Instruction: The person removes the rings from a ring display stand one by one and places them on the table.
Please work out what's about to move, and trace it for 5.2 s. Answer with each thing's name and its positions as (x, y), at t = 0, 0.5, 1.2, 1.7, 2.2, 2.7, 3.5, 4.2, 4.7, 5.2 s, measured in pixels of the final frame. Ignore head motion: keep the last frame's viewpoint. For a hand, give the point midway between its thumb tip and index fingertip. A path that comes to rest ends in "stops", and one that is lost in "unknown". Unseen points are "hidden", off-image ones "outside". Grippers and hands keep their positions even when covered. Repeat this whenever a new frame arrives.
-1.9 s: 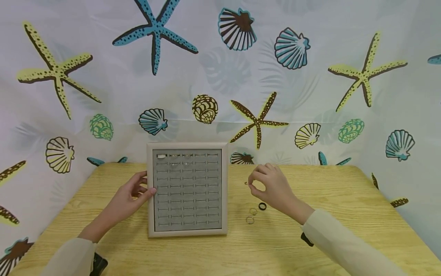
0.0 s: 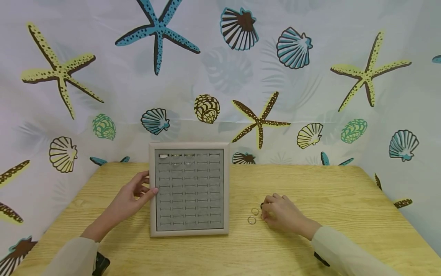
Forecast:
silver ring with small stone: (187, 164) (187, 164) (187, 164) (187, 164) (187, 164) (187, 164) (188, 163) (188, 164) (188, 165) (202, 168)
right hand: (248, 210) (244, 196) (228, 170) (208, 163) (190, 163) (182, 160) (180, 160) (180, 160) (181, 161) (193, 164)

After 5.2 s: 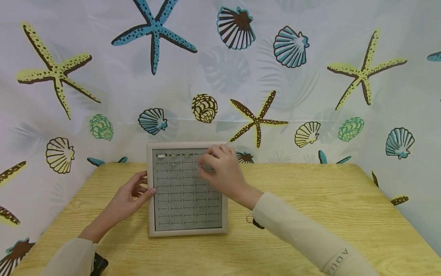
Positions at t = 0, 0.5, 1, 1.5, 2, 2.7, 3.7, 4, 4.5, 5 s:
silver ring with small stone: (200, 167) (227, 175) (252, 189) (268, 205) (270, 211) stops
right hand: (191, 163) (215, 171) (238, 185) (252, 197) (254, 203) (254, 205) (243, 183) (233, 173) (214, 164) (195, 159)

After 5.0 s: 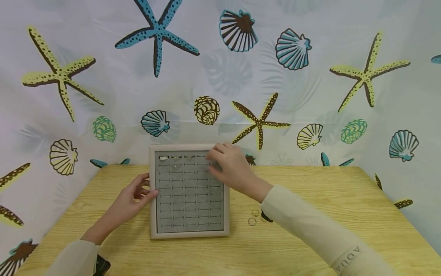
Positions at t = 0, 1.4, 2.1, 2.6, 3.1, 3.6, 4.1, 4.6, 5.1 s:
thin gold ring: (189, 157) (189, 157) (188, 157) (190, 156) (205, 161) (233, 174) (253, 200) (262, 223) (261, 227)
right hand: (197, 161) (181, 154) (181, 155) (183, 154) (197, 159) (222, 171) (239, 195) (248, 216) (246, 221)

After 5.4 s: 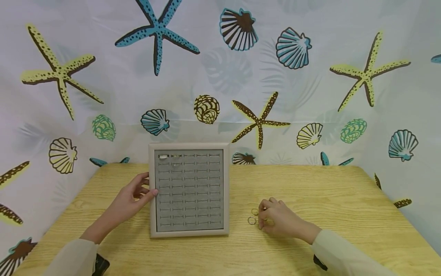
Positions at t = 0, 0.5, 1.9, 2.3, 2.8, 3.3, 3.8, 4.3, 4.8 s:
right hand: (246, 220) (245, 220) (213, 171) (199, 167) (182, 164) (172, 162) stops

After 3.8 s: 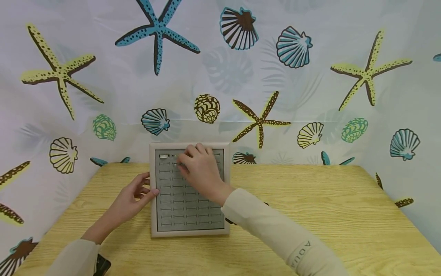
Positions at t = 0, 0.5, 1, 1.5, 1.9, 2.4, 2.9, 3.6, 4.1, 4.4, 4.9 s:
silver ring with bright gem: (175, 164) (176, 164) (176, 164) (180, 165) (193, 169) (224, 179) (254, 195) (275, 216) (273, 221) stops
right hand: (171, 160) (171, 160) (172, 160) (176, 162) (188, 165) (215, 174) (241, 189) (259, 208) (257, 214) (257, 215) (256, 208)

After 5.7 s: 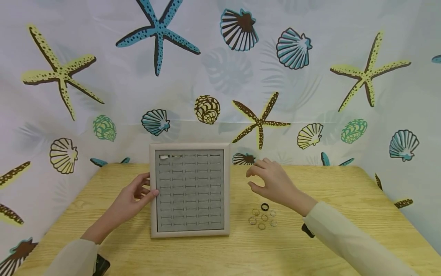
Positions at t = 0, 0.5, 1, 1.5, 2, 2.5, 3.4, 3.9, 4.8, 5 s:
gold band ring: (176, 156) (176, 156) (176, 156) (176, 156) (176, 156) (176, 156) (176, 157) (177, 158) (218, 173) (232, 178)
right hand: (234, 176) (213, 167) (191, 161) (175, 157) (170, 155) (171, 154) (172, 154) (173, 157) (210, 169) (222, 174)

